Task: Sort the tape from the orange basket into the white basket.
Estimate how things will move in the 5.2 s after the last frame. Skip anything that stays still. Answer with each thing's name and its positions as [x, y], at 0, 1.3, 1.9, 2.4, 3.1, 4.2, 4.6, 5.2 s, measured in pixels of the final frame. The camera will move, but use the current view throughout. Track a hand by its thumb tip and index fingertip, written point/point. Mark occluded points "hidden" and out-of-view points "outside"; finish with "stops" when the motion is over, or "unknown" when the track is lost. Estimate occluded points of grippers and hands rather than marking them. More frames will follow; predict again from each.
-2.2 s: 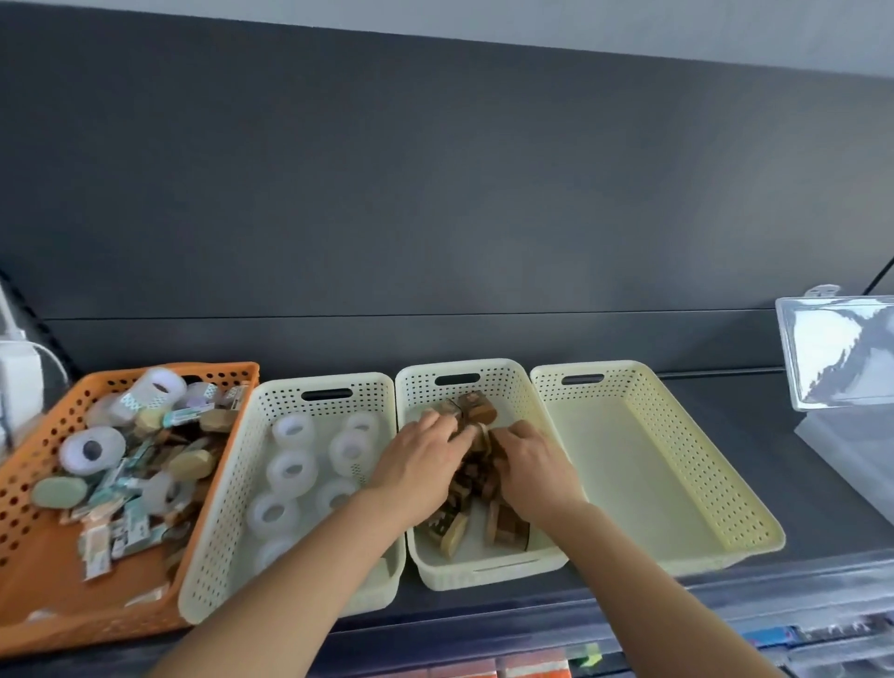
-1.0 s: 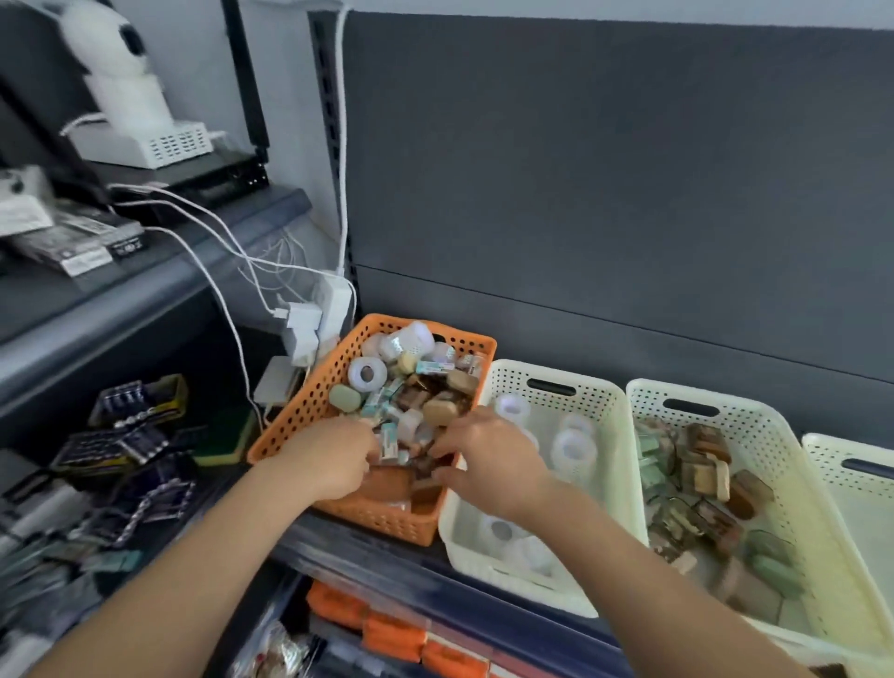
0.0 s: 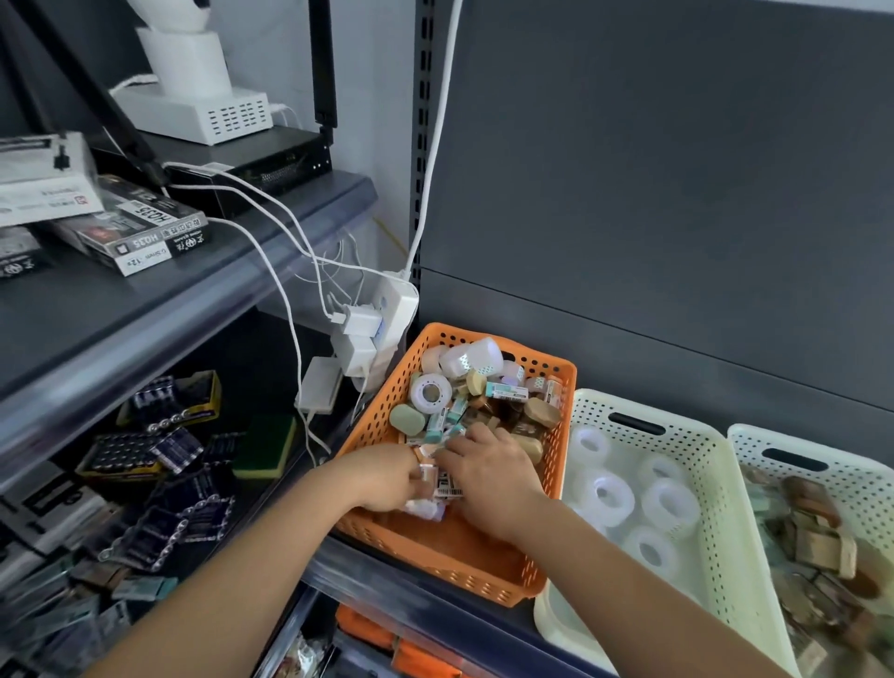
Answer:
small bunch of purple and white erasers: [423, 500] [620, 491] outside outside outside stops
small bunch of teal and white erasers: [446, 479] [681, 484] outside outside outside hidden hidden hidden
left hand: [431, 486]/[414, 497] [632, 472]/[624, 462] outside outside outside [458, 528]/[465, 515] [404, 456]/[420, 452] [434, 400]/[446, 367]
right hand: [454, 478]/[439, 450] [672, 495]/[686, 476] outside outside outside [538, 546]/[529, 511] [486, 474]/[477, 446] [467, 461]/[465, 433]

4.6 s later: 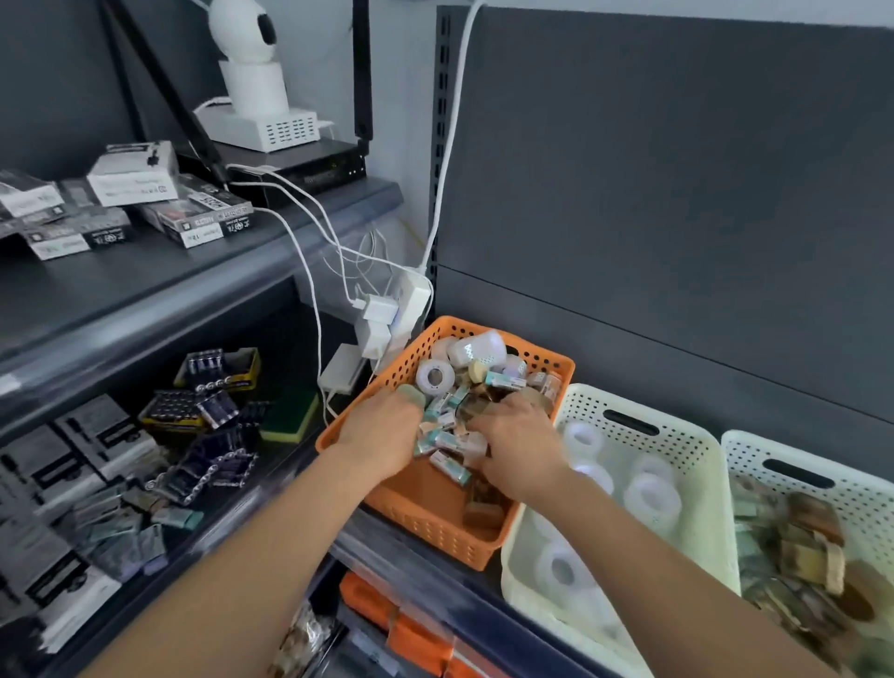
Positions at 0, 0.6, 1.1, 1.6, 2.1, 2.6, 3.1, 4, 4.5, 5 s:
clear tape roll: [434, 376] [447, 374] [480, 356] [600, 442] hidden hidden hidden hidden hidden hidden
clear tape roll: [475, 445] [472, 427] [515, 379] [635, 459] [612, 459] stops
dark brown pencil sharpener: hidden hidden hidden hidden hidden [483, 448] [478, 397] [792, 542] hidden hidden
brown pencil sharpener: hidden hidden hidden hidden hidden [502, 443] [532, 420] [885, 595] hidden hidden
left hand: [400, 425]/[416, 425] [438, 384]/[451, 355] [488, 370]/[491, 326] [579, 438]/[593, 436] [526, 401]/[550, 394] [480, 468]/[503, 422] [502, 407]/[500, 361] [769, 558]/[811, 532] [764, 537]/[769, 532] [478, 440]/[482, 438]
right hand: [472, 449]/[468, 424] [457, 437]/[461, 414] [506, 387]/[522, 368] [623, 459]/[635, 440] [586, 441]/[588, 424] [511, 452]/[507, 431] [509, 430]/[531, 394] [884, 632]/[867, 589] [825, 568]/[814, 559] [529, 470]/[526, 454]

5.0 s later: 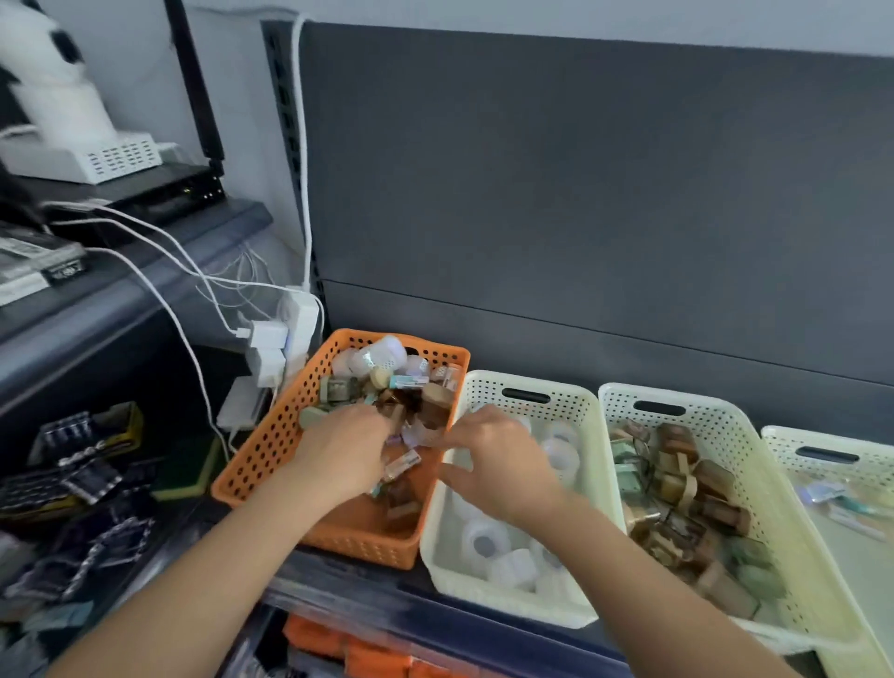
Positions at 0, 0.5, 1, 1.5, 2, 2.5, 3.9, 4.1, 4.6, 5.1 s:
green oval pencil sharpener: [311, 418] [343, 406] [380, 392] [613, 450] [702, 550] [675, 555] hidden hidden hidden hidden
brown rectangular pencil sharpener: [400, 500] [391, 498] [405, 424] [657, 475] [740, 562] [727, 558] hidden hidden hidden hidden
bunch of wrapped erasers: hidden hidden hidden hidden hidden hidden [337, 446] [336, 447] [338, 396] [534, 426]
bunch of wrapped erasers: hidden hidden hidden hidden hidden hidden [371, 473] [376, 466] [405, 405] [594, 438]
left hand: [386, 445]/[390, 442] [317, 416]/[335, 412] [379, 395]/[389, 373] [615, 465]/[625, 409] [721, 542]/[713, 528] [688, 547]/[679, 530] [353, 475]/[360, 443] [342, 469]/[360, 458] [365, 415]/[362, 418] [550, 443]/[525, 449]
right hand: [434, 462]/[430, 448] [386, 510]/[400, 485] [389, 446]/[410, 392] [626, 489]/[651, 440] [713, 567]/[733, 552] [698, 551]/[710, 556] [369, 477]/[374, 460] [381, 470]/[380, 461] [376, 406]/[391, 403] [567, 439]/[590, 449]

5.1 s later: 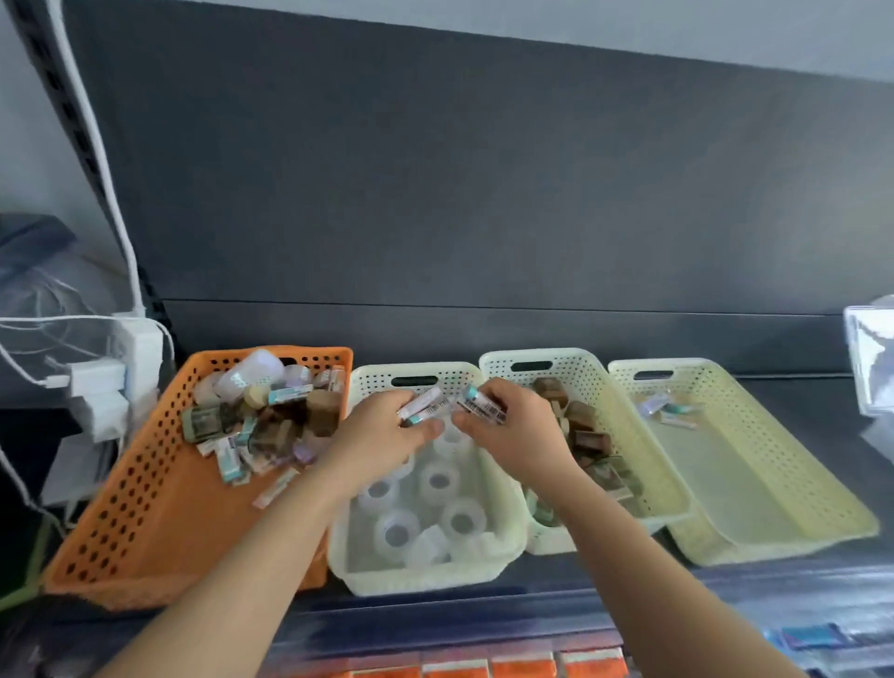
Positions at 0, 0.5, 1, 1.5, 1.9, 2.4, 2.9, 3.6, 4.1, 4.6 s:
bunch of wrapped erasers: [420, 407] [664, 428] [672, 404] [682, 423] [677, 428] [670, 433] stops
bunch of wrapped erasers: [481, 405] [698, 434] [684, 425] [684, 439] [704, 446] stops
translucent green pencil sharpener: [203, 422] [203, 422] [203, 422] [203, 422] [203, 422] [203, 422] [203, 422] hidden hidden [359, 379]
brown pencil sharpener: [272, 438] [272, 438] [272, 438] [272, 438] [272, 438] [272, 438] [272, 438] [272, 439] [272, 440] [405, 388]
left hand: [442, 420]/[419, 431] [675, 435]/[661, 436] [660, 420]/[660, 401] [663, 423]/[668, 414] [615, 442]/[609, 414] [366, 511]/[364, 474] [174, 520]/[188, 501] [198, 424]/[209, 384] [215, 408]/[226, 380] [355, 381]/[355, 348]
right hand: [456, 412]/[477, 416] [685, 442]/[699, 444] [709, 433]/[699, 414] [707, 450]/[693, 428] [675, 440]/[655, 408] [449, 489]/[429, 450] [287, 490]/[275, 470] [275, 439]/[260, 428] [245, 447]/[262, 422] [389, 400]/[395, 375]

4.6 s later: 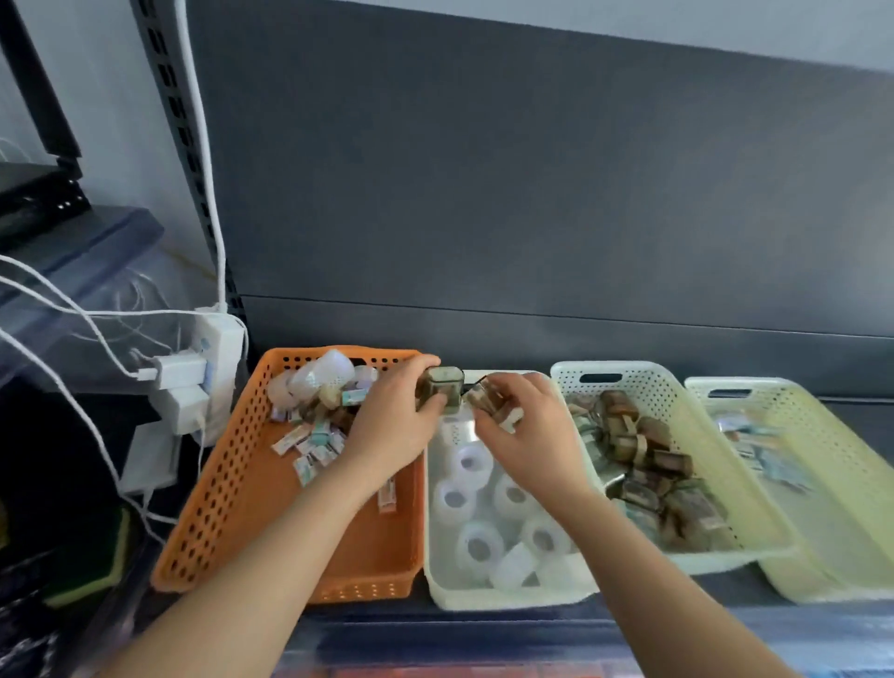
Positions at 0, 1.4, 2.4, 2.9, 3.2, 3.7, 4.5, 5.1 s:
handful of teal wrapped erasers: hidden [380, 484] [310, 482] [293, 494] [288, 490] [292, 468] [635, 448] [841, 461]
handful of purple wrapped erasers: hidden hidden [327, 463] [309, 473] [309, 473] [323, 466] [742, 484] [888, 476]
left hand: [443, 389]/[441, 355] [564, 448]/[567, 426] [288, 490]/[327, 440] [278, 504]/[283, 508] [276, 504]/[276, 512] [288, 478]/[292, 473] [641, 445]/[610, 410] [832, 465]/[814, 449]
right hand: [479, 411]/[483, 385] [626, 448]/[606, 433] [346, 501]/[338, 453] [324, 488]/[316, 454] [322, 482]/[321, 455] [336, 468]/[339, 479] [661, 448]/[661, 449] [845, 465]/[830, 472]

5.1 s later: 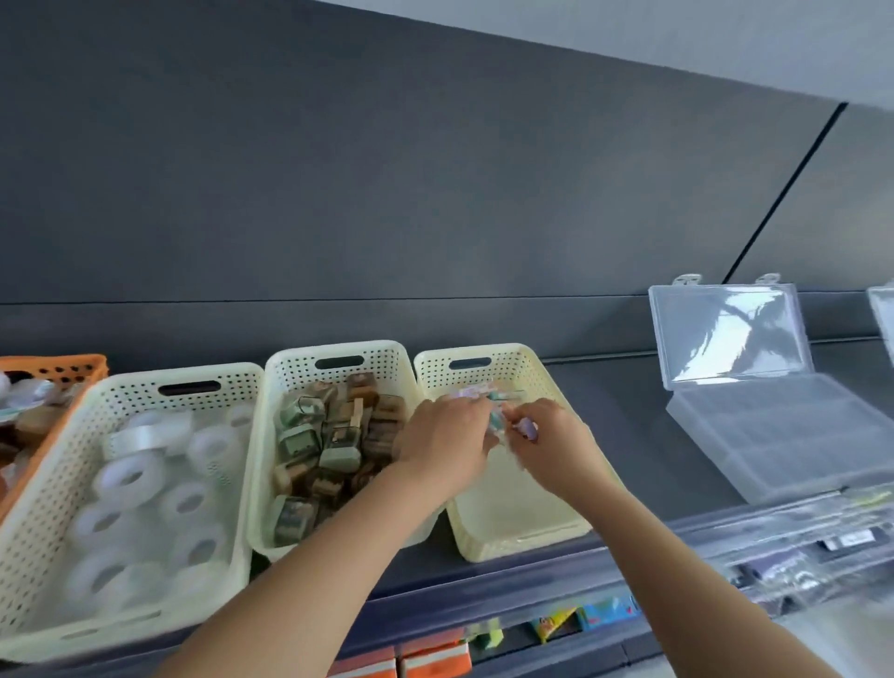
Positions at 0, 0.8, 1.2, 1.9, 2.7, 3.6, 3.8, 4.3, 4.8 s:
handful of teal wrapped erasers: [496, 418] [491, 479] hidden hidden hidden hidden hidden hidden hidden
handful of purple wrapped erasers: [524, 426] [509, 456] [528, 456] stops
yellow-lidded pencil sharpener: outside outside outside outside outside outside outside [286, 429] hidden
brown oval pencil sharpener: [21, 430] [21, 430] [21, 430] [21, 430] [30, 420] [6, 407] [65, 392] [342, 421] hidden
left hand: [497, 422]/[489, 409] [463, 459]/[473, 438] [276, 494]/[287, 478] outside outside outside outside/[9, 376] [288, 429]/[295, 402] [283, 458]/[310, 383]
right hand: [514, 420]/[508, 429] [515, 457]/[505, 438] [379, 466]/[370, 443] outside [29, 432]/[33, 395] [6, 418]/[24, 387] [65, 403]/[78, 378] [327, 428]/[340, 397] [375, 433]/[367, 383]

